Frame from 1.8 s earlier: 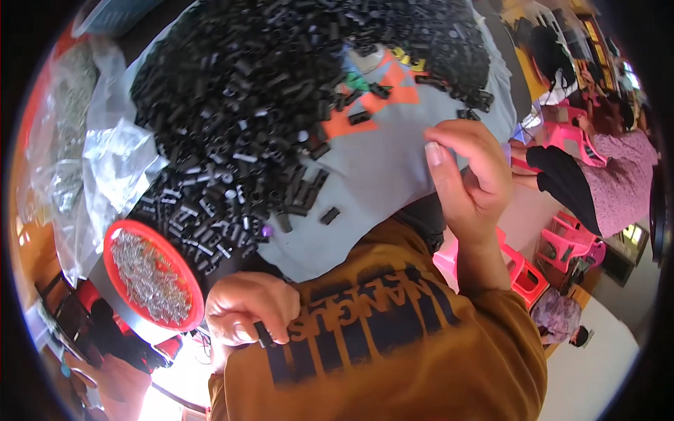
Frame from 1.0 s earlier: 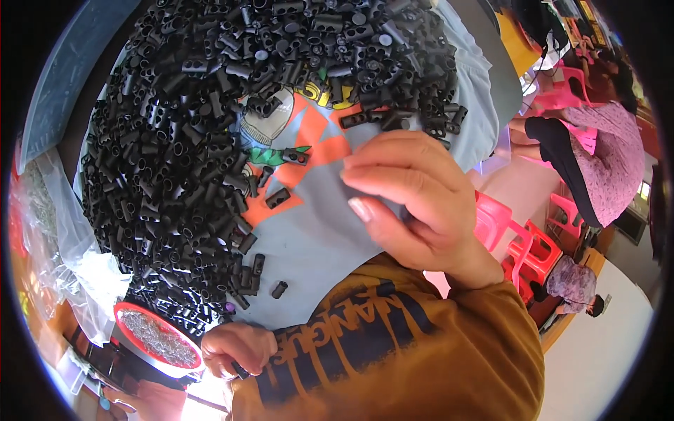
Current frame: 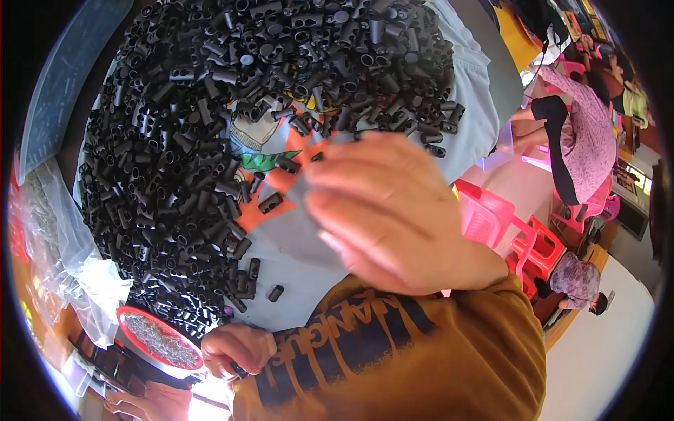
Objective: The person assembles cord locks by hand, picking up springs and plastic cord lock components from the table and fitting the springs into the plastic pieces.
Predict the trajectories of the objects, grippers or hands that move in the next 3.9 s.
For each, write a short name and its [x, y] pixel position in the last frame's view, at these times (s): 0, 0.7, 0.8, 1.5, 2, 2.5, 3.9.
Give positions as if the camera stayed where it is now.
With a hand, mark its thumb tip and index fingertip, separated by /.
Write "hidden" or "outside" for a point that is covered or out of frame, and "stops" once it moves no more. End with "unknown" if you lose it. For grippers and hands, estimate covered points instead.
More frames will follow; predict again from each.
black plastic cord lock housing: [239, 369] [241, 370] [242, 371] [250, 365] [243, 379] [256, 391] [224, 385]
black plastic cord lock plunger: hidden hidden hidden [316, 126] [270, 367] [261, 406] [234, 381]
left hand: [227, 372]/[251, 370] [228, 374]/[254, 371] [228, 375]/[256, 372] [233, 368]/[263, 365] [219, 389]/[254, 367] [233, 377]/[269, 376] [226, 390]/[216, 372]
right hand: [335, 215]/[321, 193] [346, 151]/[335, 125] [332, 146]/[321, 120] [335, 144]/[335, 132] [287, 366]/[256, 367] [273, 395]/[244, 412] [260, 381]/[248, 370]

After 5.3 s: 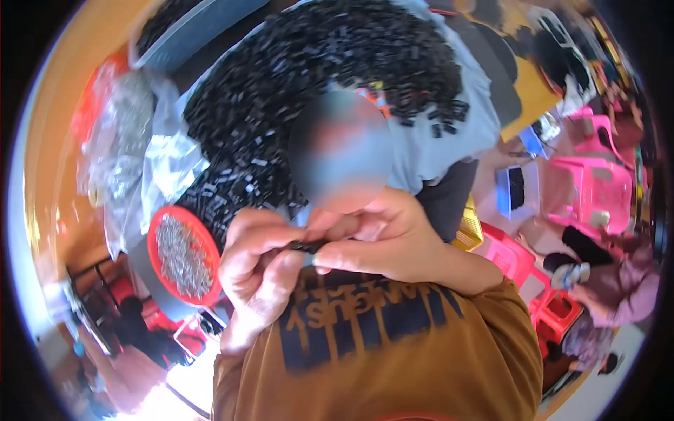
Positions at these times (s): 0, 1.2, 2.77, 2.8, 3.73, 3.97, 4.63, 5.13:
black plastic cord lock housing: [301, 246] [309, 246] [300, 252] [300, 252] [301, 163] hidden hidden hidden
left hand: [295, 254]/[294, 232] [303, 252]/[299, 226] [321, 246]/[283, 215] [320, 245]/[283, 216] [306, 241]/[277, 210] [295, 241]/[287, 225] [297, 250]/[291, 229] [290, 241]/[296, 220]
right hand: [325, 259]/[311, 232] [329, 246]/[319, 232] [318, 247]/[299, 248] [318, 248]/[300, 249] [308, 171]/[302, 162] [213, 24]/[224, 24] unknown

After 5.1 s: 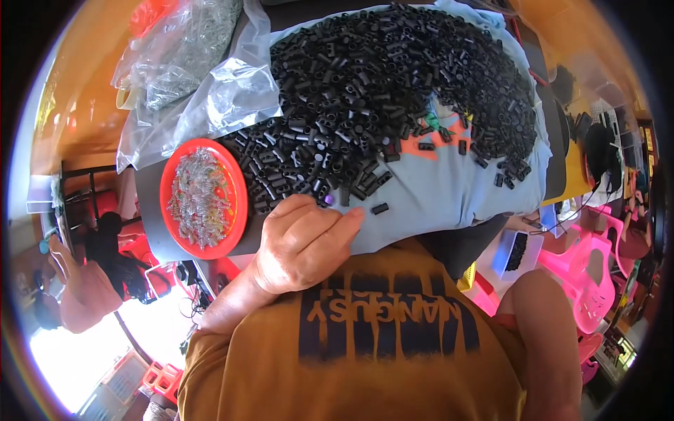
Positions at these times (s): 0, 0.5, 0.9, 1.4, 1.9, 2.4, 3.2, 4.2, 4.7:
black plastic cord lock housing: [462, 147] [444, 166] [425, 184] [397, 211] [406, 260] [395, 254] [400, 257] [399, 264] [399, 264]
left hand: [336, 225]/[362, 208] [442, 154]/[461, 142] [448, 151]/[462, 144] [386, 220]/[403, 204] [403, 267]/[416, 254] [391, 261]/[404, 248] [394, 267]/[405, 252] [392, 273]/[404, 260] [393, 274]/[406, 257]

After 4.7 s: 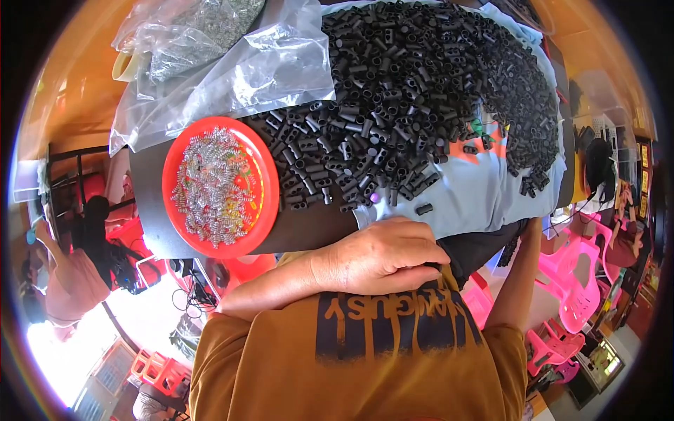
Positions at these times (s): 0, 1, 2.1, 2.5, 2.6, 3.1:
right hand: [537, 195]/[531, 188] [537, 192]/[529, 185] [535, 192]/[525, 183] [530, 206]/[520, 195] [530, 207]/[519, 196] [530, 200]/[518, 190]

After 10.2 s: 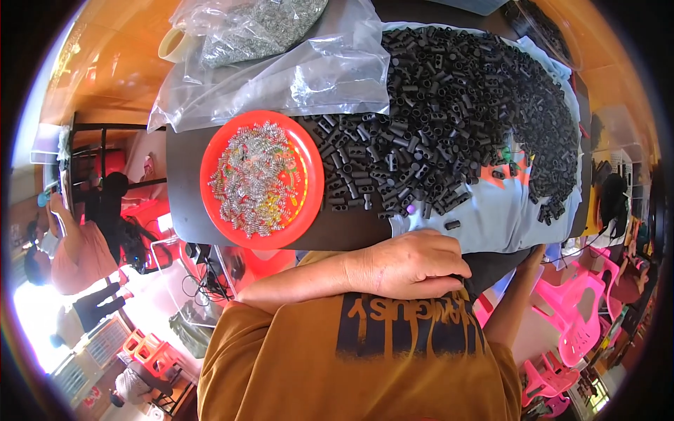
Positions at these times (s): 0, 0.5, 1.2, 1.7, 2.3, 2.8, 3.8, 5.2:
left hand: [453, 286]/[466, 274] [452, 283]/[467, 271] [450, 283]/[466, 271] [436, 278]/[454, 265] [440, 283]/[458, 272] [442, 282]/[457, 270] [449, 266]/[472, 251] [446, 275]/[462, 260]

